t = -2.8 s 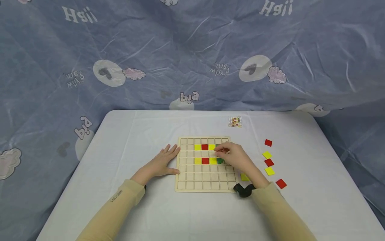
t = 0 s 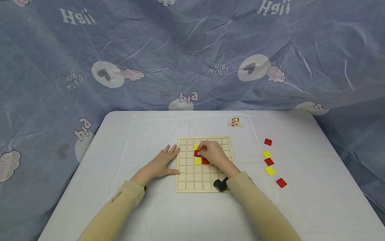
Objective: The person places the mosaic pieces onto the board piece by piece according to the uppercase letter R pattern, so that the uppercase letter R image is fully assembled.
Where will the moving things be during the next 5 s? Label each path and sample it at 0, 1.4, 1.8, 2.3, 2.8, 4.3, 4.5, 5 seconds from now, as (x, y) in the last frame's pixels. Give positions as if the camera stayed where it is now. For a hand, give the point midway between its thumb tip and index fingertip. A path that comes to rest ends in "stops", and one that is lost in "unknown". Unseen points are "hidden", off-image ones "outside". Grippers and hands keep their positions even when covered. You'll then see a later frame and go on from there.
yellow square tile: (270, 171) (270, 171) (270, 171) (271, 170) (272, 171) (206, 166) stops
right hand: (201, 153) (254, 157) (267, 162) (273, 173) (272, 173) (209, 166) stops

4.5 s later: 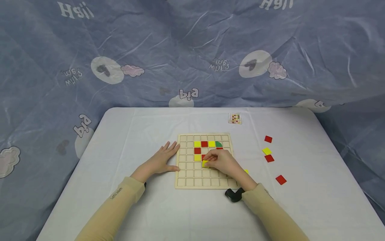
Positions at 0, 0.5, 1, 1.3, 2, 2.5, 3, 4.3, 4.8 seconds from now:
yellow square tile: (205, 163) (205, 164) (206, 165) (204, 168) (198, 173) stops
red square tile: (269, 158) (269, 158) (269, 158) (269, 158) (269, 158) (269, 158) (269, 158) (270, 157) (250, 150)
right hand: (208, 164) (208, 164) (209, 165) (207, 167) (201, 173) (201, 173) (215, 166) (275, 161) (255, 153)

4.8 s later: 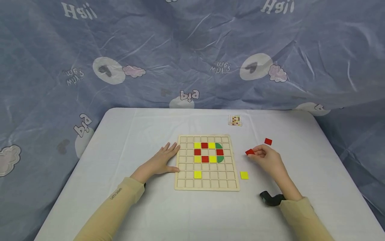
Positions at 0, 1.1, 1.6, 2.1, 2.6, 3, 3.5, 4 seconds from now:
red square tile: (250, 152) (198, 165) stops
right hand: (255, 155) (203, 165) (202, 166) (210, 157) (240, 156) (266, 163) (282, 177) (281, 181)

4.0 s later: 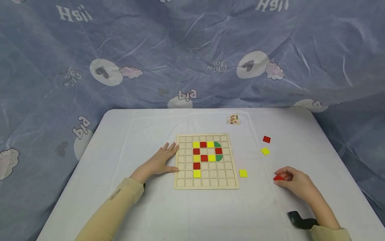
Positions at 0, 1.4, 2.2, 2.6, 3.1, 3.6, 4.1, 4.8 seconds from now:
red square tile: (279, 178) (197, 180) stops
yellow square tile: (244, 173) (244, 173) (244, 173) (244, 173) (244, 173) (244, 173) (243, 173) (228, 160)
right hand: (280, 178) (201, 180) (200, 182) (207, 175) (243, 167) (248, 173) (247, 175) (234, 161)

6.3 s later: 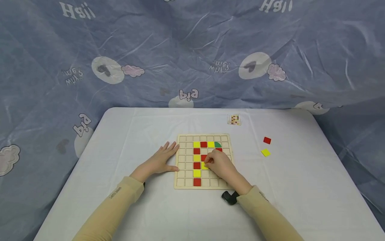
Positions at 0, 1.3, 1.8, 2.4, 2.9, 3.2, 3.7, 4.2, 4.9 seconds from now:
red square tile: (267, 140) (267, 140) (266, 140) (258, 142) (222, 165) (215, 171) (213, 173) stops
right hand: (209, 166) (274, 144) (273, 143) (265, 143) (228, 165) (220, 171) (217, 173) (249, 153) (271, 152)

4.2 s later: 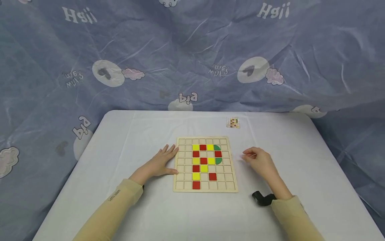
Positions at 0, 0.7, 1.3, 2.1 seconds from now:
yellow square tile: (264, 155) (264, 154) (265, 154) (226, 175)
right hand: (248, 156) (270, 155) (270, 157) (231, 174)

